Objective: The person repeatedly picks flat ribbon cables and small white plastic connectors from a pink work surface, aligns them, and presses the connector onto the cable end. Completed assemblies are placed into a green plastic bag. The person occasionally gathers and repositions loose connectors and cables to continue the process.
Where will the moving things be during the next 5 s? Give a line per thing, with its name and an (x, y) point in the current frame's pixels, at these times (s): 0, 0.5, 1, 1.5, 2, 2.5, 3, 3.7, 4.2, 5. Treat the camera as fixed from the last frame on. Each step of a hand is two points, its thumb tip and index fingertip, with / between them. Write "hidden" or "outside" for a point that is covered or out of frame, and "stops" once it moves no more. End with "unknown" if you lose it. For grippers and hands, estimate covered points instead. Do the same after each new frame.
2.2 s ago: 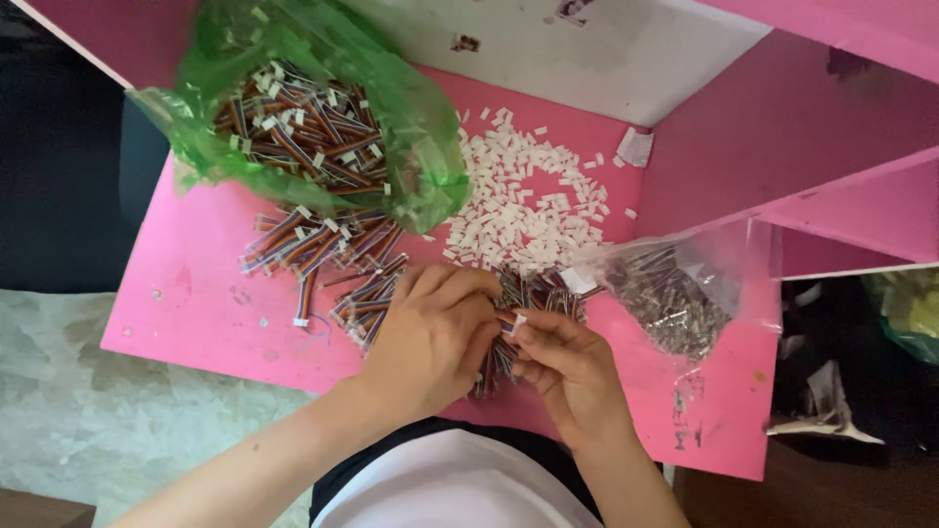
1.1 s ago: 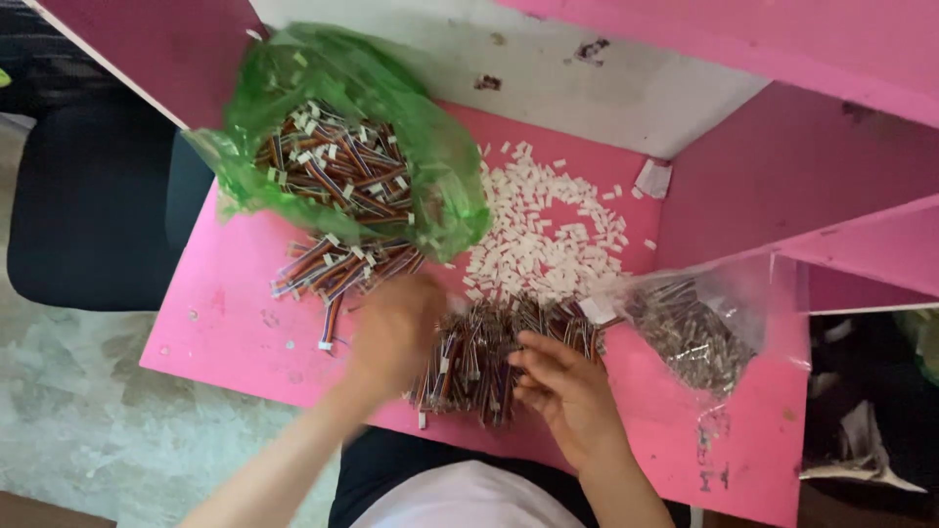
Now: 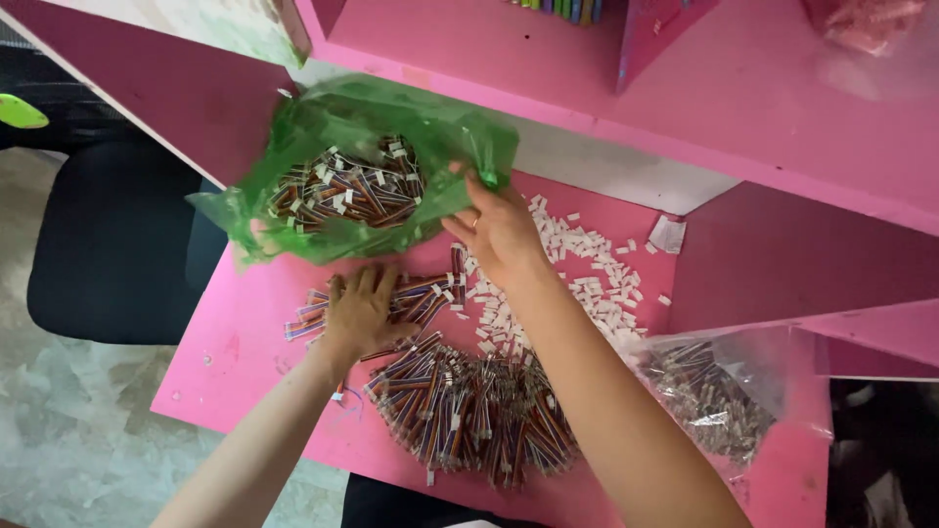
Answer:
large bunch of ribbon cables with connectors: (381, 301) (397, 291) (413, 265) (412, 209) (371, 215) stops
bunch of ribbon cables with connectors: hidden hidden (339, 344) (339, 344) (333, 337) (340, 324) (359, 329) (372, 324) (390, 316) (421, 351)
left hand: (417, 331)/(390, 264) (413, 314)/(402, 281) (403, 296)/(390, 263) (398, 223)/(395, 189) (369, 314)/(365, 285) (359, 328)/(341, 314) (363, 333)/(363, 320) (382, 333)/(378, 318) (393, 324)/(403, 315) (424, 347)/(434, 340)
right hand: (472, 175)/(456, 168) (535, 238)/(524, 238) (554, 260)/(544, 265) (501, 203)/(500, 195) (533, 229)/(540, 207) (491, 302)/(495, 263) (474, 296)/(480, 279) (504, 275)/(502, 274) (455, 297)/(463, 290) (468, 295)/(445, 294)

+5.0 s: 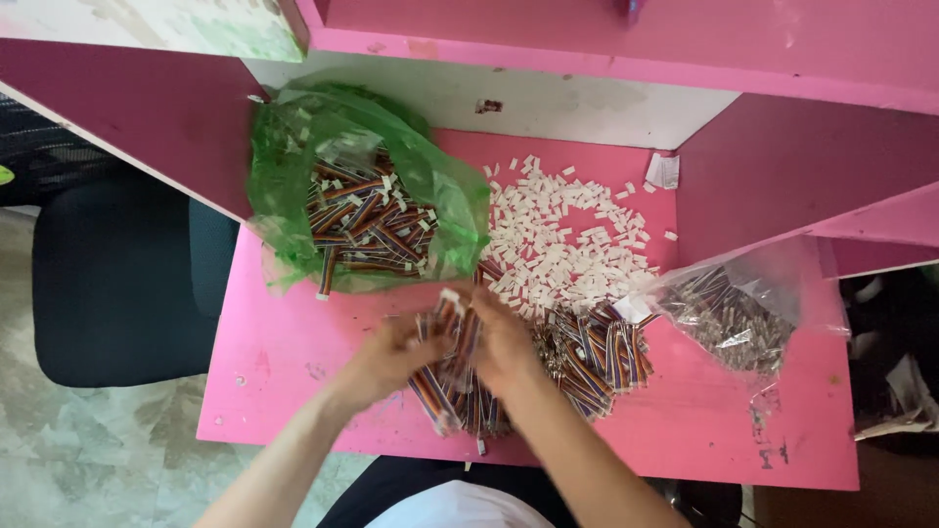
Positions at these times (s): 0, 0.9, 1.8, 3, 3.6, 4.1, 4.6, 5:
bunch of ribbon cables with connectors: (445, 352) (326, 221) (362, 223) (362, 223) hidden hidden hidden hidden
small bunch of ribbon cables with connectors: hidden (475, 294) (490, 288) (514, 310) (357, 227) (354, 193) stops
pile of bare ribbon cables: (528, 370) (528, 370) (528, 370) (528, 370) (528, 370) (515, 383) (518, 371) (512, 358)
left hand: (446, 347)/(454, 338) (323, 224)/(302, 195) (411, 328)/(421, 318) (495, 323)/(501, 307) (353, 277)/(360, 251) (467, 383)/(409, 313) (487, 364)/(459, 339) (540, 410)/(524, 346)
right hand: (479, 288)/(456, 291) (528, 224)/(526, 222) (474, 296)/(501, 292) (528, 303)/(517, 297) (598, 343)/(601, 333) (566, 403)/(625, 346) (548, 384)/(584, 363) (556, 409)/(561, 379)

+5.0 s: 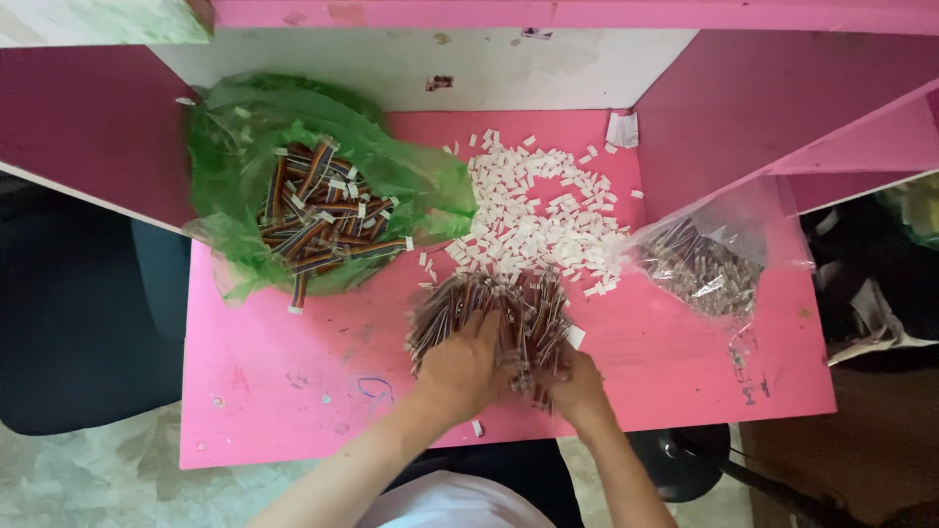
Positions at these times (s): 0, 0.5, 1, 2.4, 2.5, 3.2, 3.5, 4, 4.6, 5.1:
pile of small white connectors: (537, 213) (537, 213) (537, 213) (537, 213) (534, 188) stops
handful of small white connectors: hidden hidden hidden hidden hidden hidden (580, 182) (567, 205) (566, 207) (538, 255)
striped ribbon cable: hidden hidden hidden hidden hidden hidden hidden hidden (441, 305) (458, 255)
left hand: (512, 369)/(491, 308) (423, 294)/(402, 271) (414, 316)/(408, 304) (397, 305)/(395, 300) (400, 303)/(398, 298) (404, 292)/(403, 289) (405, 282)/(404, 276) (464, 332)/(434, 315) (426, 320)/(434, 310) (448, 284)/(455, 289)
right hand: (535, 369)/(538, 339) (596, 370)/(603, 356) (507, 432)/(498, 415) (560, 221)/(557, 213) (587, 199)/(612, 184) (546, 179)/(552, 171) (575, 157)/(564, 174) (577, 174)/(563, 165) (584, 178)/(571, 163) (531, 198)/(513, 232)

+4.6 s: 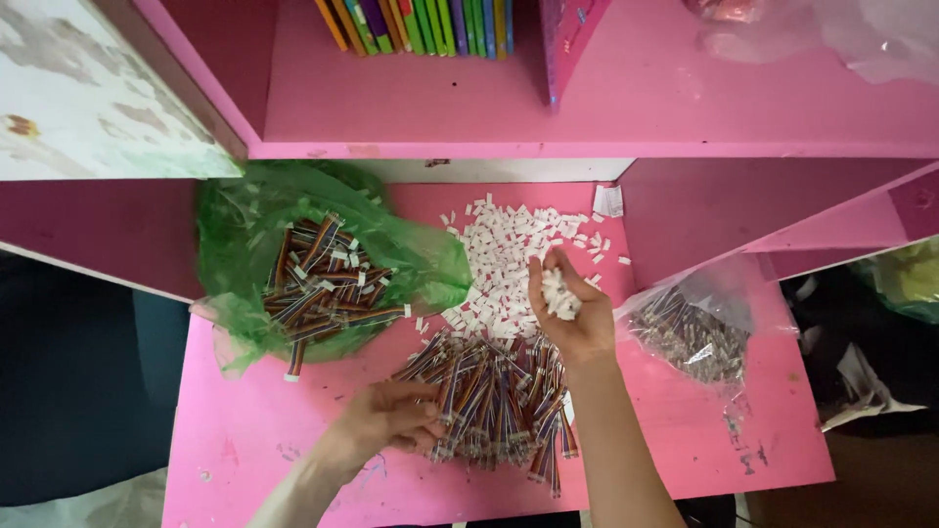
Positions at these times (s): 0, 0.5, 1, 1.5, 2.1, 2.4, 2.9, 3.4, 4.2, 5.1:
handful of small white connectors: (559, 293) (536, 343) (508, 402) (540, 414) (541, 413) (540, 418) (527, 403) (519, 375) (500, 368) (497, 388)
striped ribbon cable: (445, 393) (460, 345) (463, 357) (463, 382) (476, 419) (468, 423) (468, 432) hidden hidden hidden
left hand: (431, 410)/(438, 397) (451, 374)/(458, 377) (466, 387)/(481, 380) (472, 357)/(489, 358) (502, 388)/(510, 397) (501, 390)/(508, 394) (499, 405)/(512, 409) (467, 347)/(482, 339) (487, 335)/(511, 346) (492, 352)/(509, 364)
right hand: (574, 266)/(561, 254) (526, 294)/(511, 322) (468, 403)/(469, 412) (500, 386)/(487, 393) (513, 372)/(502, 378) (511, 372)/(499, 386) (524, 369)/(499, 372) (535, 339)/(518, 345) (509, 380)/(547, 310) (607, 341)/(594, 316)

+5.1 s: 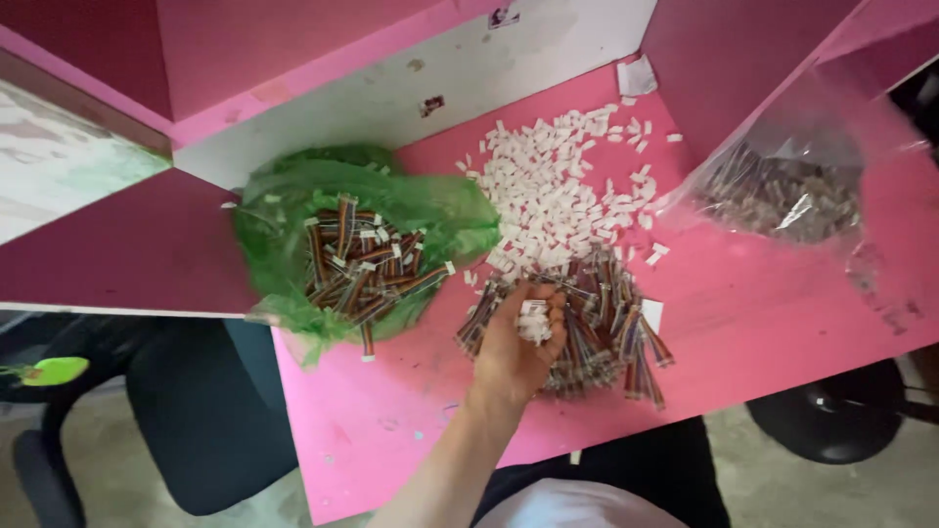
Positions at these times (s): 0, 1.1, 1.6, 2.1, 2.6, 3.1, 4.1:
handful of small white connectors: (534, 321) (561, 293) (608, 302) (601, 317) (560, 369) (565, 365) (577, 356)
striped ribbon cable: hidden hidden hidden (485, 335) (536, 359) (521, 339) (512, 372)
left hand: (522, 285)/(541, 293) (551, 261)/(569, 258) (473, 276)/(473, 266) (491, 346)/(478, 329) (523, 360)/(518, 322) (525, 340)/(541, 334) (538, 372)/(554, 373)
right hand: (646, 244)/(628, 221) (607, 238)/(559, 234) (615, 259)/(596, 267) (601, 269)/(571, 272) (531, 335)/(532, 353) (529, 387)/(535, 403) (564, 328)/(537, 320)

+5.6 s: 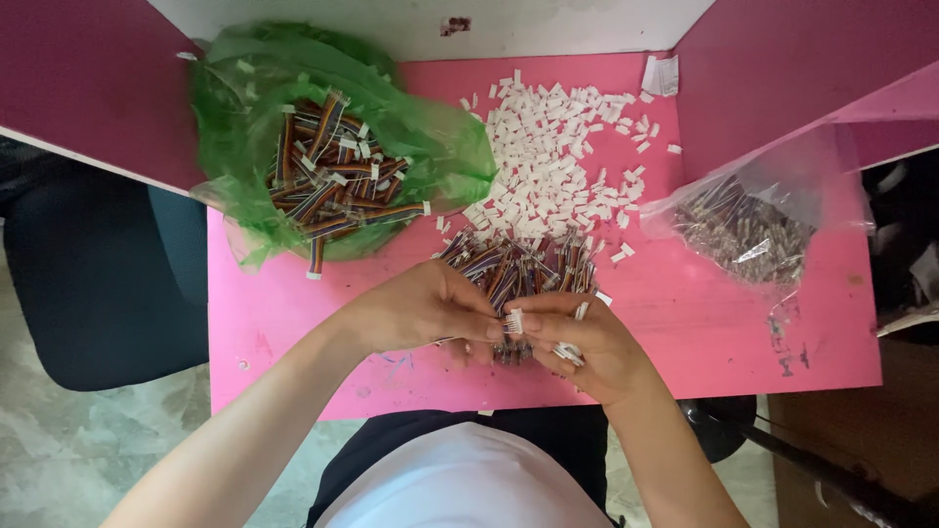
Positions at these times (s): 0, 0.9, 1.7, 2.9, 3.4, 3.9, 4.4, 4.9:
handful of small white connectors: (568, 352) (567, 351) (547, 345) (546, 336) (560, 309) (513, 339) hidden hidden
striped ribbon cable: (467, 334) (460, 336) (475, 307) (402, 302) (371, 306) stops
small white connector: (515, 321) (515, 323) (511, 299) (435, 294) (424, 294) (413, 294) (403, 294) (403, 294)
striped ribbon cable: hidden hidden hidden hidden (447, 277) (477, 292) (499, 280) (487, 345)
left hand: (496, 332)/(495, 343) (495, 330)/(496, 343) (500, 311)/(496, 325) (426, 305)/(425, 311) (446, 283)/(435, 270) (479, 311)/(471, 304) (511, 311)/(522, 310) (519, 315)/(522, 331)
right hand: (533, 321)/(516, 310) (534, 324)/(516, 313) (514, 309)/(511, 299) (519, 300)/(513, 293) (541, 261)/(524, 267) (490, 299)/(489, 317) (510, 330)/(517, 342) (518, 307)/(513, 310)

